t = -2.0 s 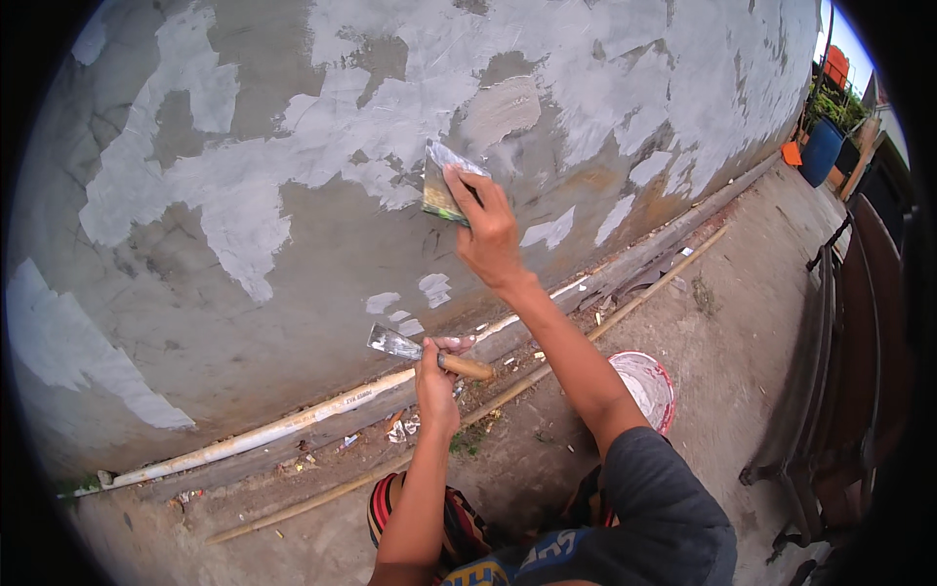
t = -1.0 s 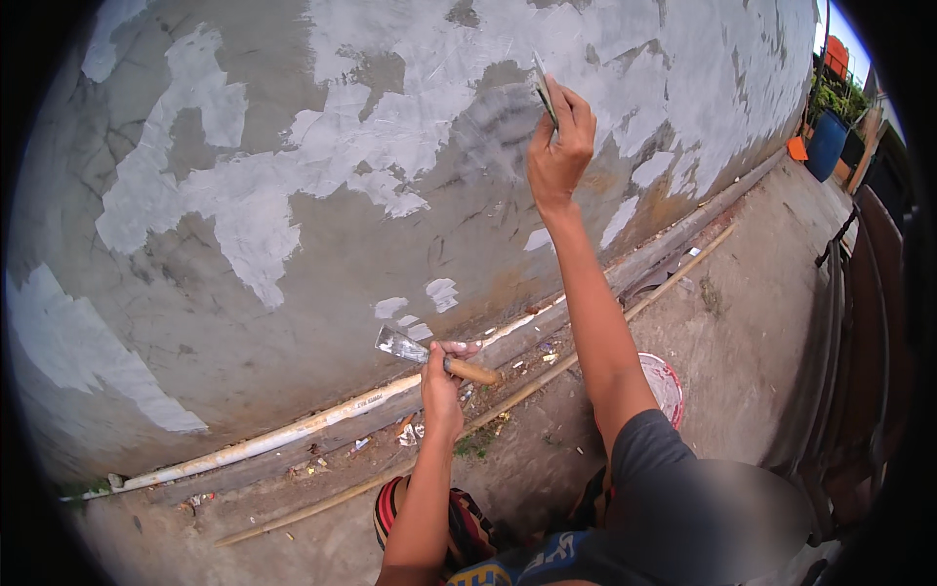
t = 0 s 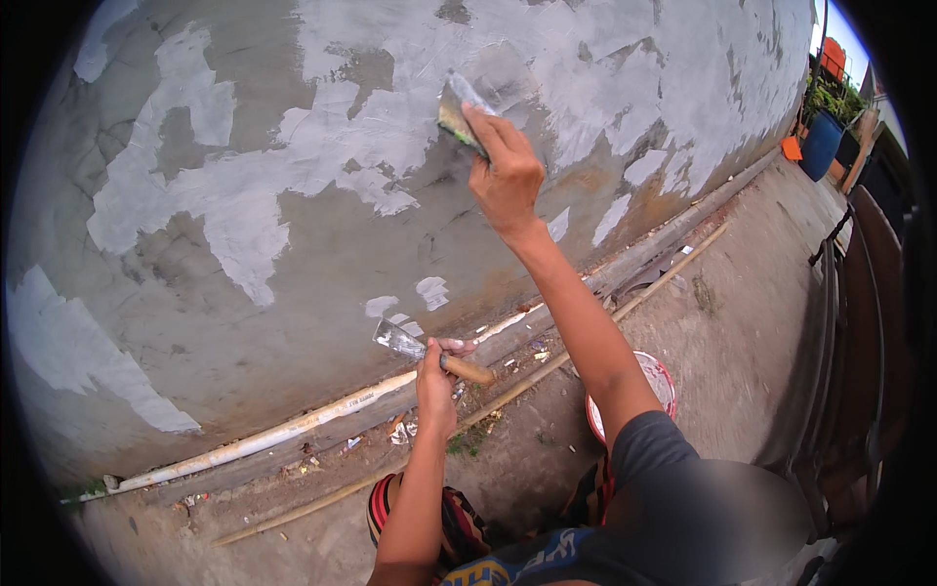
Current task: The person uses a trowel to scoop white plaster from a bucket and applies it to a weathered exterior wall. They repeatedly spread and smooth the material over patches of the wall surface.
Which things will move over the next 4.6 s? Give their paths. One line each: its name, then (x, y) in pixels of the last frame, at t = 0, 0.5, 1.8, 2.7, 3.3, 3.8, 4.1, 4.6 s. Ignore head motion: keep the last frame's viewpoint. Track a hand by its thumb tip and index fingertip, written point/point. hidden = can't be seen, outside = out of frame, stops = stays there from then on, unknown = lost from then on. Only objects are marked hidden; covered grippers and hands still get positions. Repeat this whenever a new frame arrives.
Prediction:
wide flat metal scraper blade: (466, 113) (499, 80) (450, 202) (579, 148) (475, 210) (497, 201) (551, 207) (488, 220)
right hand: (490, 149)/(471, 112) (522, 113)/(504, 75) (481, 217)/(451, 190) (573, 185)/(573, 150) (497, 232)/(480, 200) (499, 234)/(501, 195) (552, 232)/(551, 199) (512, 241)/(502, 208)

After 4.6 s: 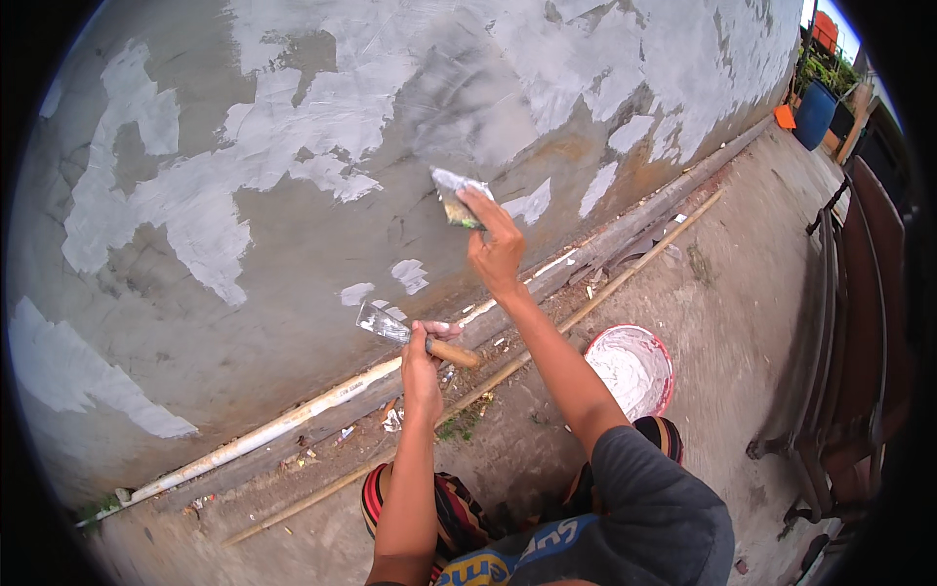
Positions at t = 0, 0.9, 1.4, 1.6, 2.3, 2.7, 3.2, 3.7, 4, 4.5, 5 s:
wide flat metal scraper blade: (461, 198) (569, 172) (476, 215) (583, 160) (596, 142) (515, 174) (540, 142) (591, 107) (545, 120) (555, 159) (593, 139)
putty knife with wooden handle: (416, 340) (421, 339) (428, 338) (428, 341) (436, 337) (437, 338) (435, 338) (435, 337) (439, 338) (438, 339) (445, 344)
left hand: (414, 323)/(443, 330) (422, 322)/(449, 329) (428, 321)/(455, 329) (429, 324)/(454, 333) (438, 322)/(463, 332) (437, 322)/(463, 332) (436, 324)/(461, 335) (436, 322)/(459, 333) (439, 322)/(463, 334) (439, 324)/(462, 336) (449, 328)/(472, 341)
right hand: (489, 218)/(475, 184) (561, 201)/(565, 175) (505, 235)/(501, 200) (570, 189)/(579, 161) (591, 165)/(599, 142) (542, 196)/(540, 169) (544, 176)/(547, 145) (579, 126)/(593, 105) (560, 147)/(569, 118) (559, 183)/(566, 154) (586, 166)/(604, 137)

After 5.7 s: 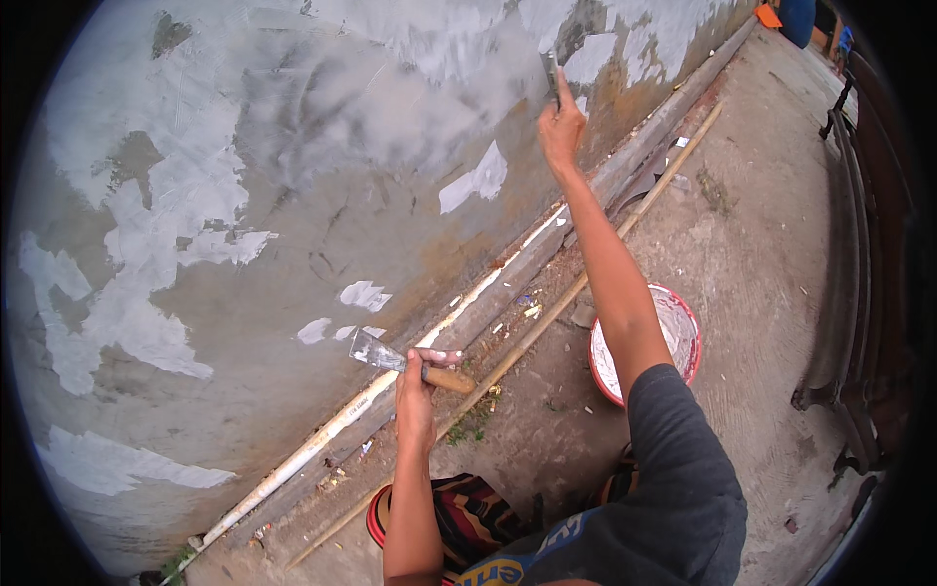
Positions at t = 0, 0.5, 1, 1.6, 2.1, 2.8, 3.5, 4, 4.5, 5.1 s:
wide flat metal scraper blade: (553, 76) (566, 117) (508, 135) (560, 93) (561, 96) (523, 94) (473, 189) (534, 74) (552, 108) (390, 221)
putty knife with wooden handle: (410, 365) (433, 362) (422, 374) (417, 379) (428, 376) (424, 378) (426, 383) (421, 384) (429, 392) (414, 402)
left hand: (408, 350)/(438, 359) (430, 346)/(461, 357) (423, 359)/(452, 369) (416, 363)/(444, 373) (428, 361)/(455, 371) (425, 362)/(453, 374) (426, 367)/(454, 380) (424, 369)/(449, 382) (430, 377)/(456, 391) (416, 386)/(444, 398)
right hand: (550, 106)/(562, 72) (557, 147)/(567, 119) (502, 166)/(513, 129) (568, 124)/(562, 91) (562, 126)/(556, 89) (529, 130)/(526, 91) (493, 204)/(487, 171) (541, 109)/(542, 72) (545, 145)/(549, 110) (426, 234)/(406, 205)

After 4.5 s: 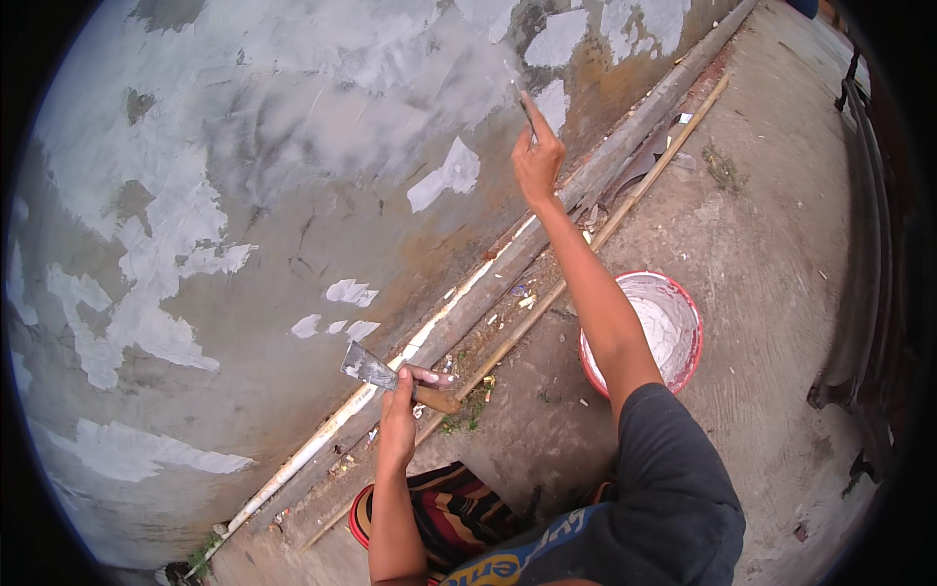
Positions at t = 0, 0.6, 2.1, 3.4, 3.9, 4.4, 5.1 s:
wide flat metal scraper blade: (520, 95) (358, 224) (305, 145) (428, 285) (555, 310) (530, 326) (520, 335)
putty knife with wooden handle: (401, 382) (386, 391) (351, 397) (451, 370) (564, 355) (629, 295) (613, 338)
left hand: (401, 368)/(430, 382) (386, 376)/(416, 389) (347, 385)/(386, 390) (486, 366)/(460, 335) (551, 326)/(558, 318) (529, 345)/(527, 333) (519, 353)/(512, 340)
right hand: (518, 134)/(516, 97) (395, 234)/(368, 209) (336, 169)/(313, 140) (453, 284)/(451, 281) (569, 349)/(569, 336) (636, 310)/(625, 314) (631, 338)/(619, 344)

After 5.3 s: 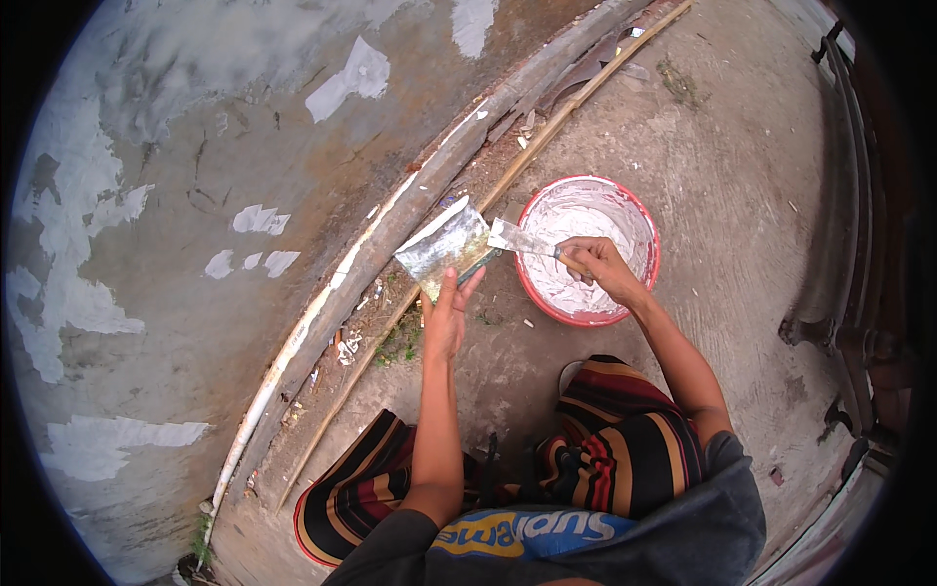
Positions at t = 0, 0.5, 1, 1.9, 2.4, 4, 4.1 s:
wide flat metal scraper blade: (447, 248) (466, 255) (470, 261) (487, 282) (464, 266) (409, 263) (409, 261)
putty knife with wooden handle: (549, 251) (550, 239) (554, 222) (508, 257) (550, 240) (517, 264) (517, 263)
left hand: (447, 268)/(436, 258) (467, 273)/(454, 262) (468, 277)/(445, 270) (489, 291)/(477, 276) (467, 276)/(454, 254) (397, 279)/(367, 278) (397, 279)/(368, 276)
right hand: (569, 250)/(554, 255) (566, 244)/(555, 245) (573, 227)/(563, 225) (533, 254)/(523, 247) (567, 243)/(559, 252) (534, 272)/(527, 273) (533, 271)/(526, 272)

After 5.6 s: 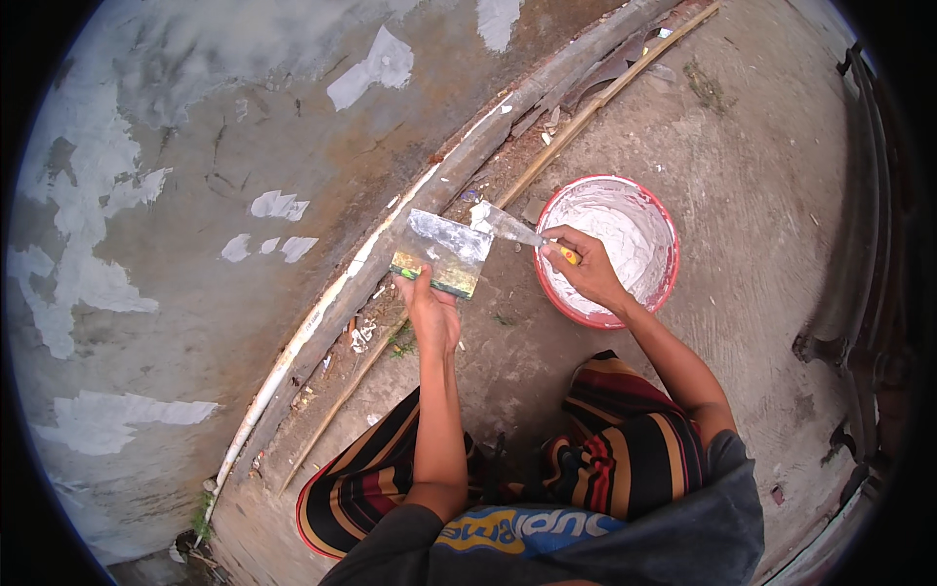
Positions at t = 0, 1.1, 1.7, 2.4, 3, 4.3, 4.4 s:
wide flat metal scraper blade: (441, 253) (437, 253) (462, 259) (398, 230) (316, 398) (298, 423) (301, 423)
putty knife with wooden handle: (531, 237) (527, 246) (515, 245) (505, 137) (227, 134) (279, 161) (277, 168)
left hand: (426, 265)/(400, 258) (427, 272)/(401, 253) (451, 279)/(424, 257) (380, 222)/(361, 184) (305, 428)/(301, 387) (281, 452)/(288, 404) (283, 450)/(291, 402)
right hand: (544, 252)/(542, 240) (538, 258)/(539, 248) (529, 258)/(528, 255) (528, 153)/(504, 134) (256, 161)/(225, 135) (302, 179)/(270, 154) (293, 189)/(281, 165)

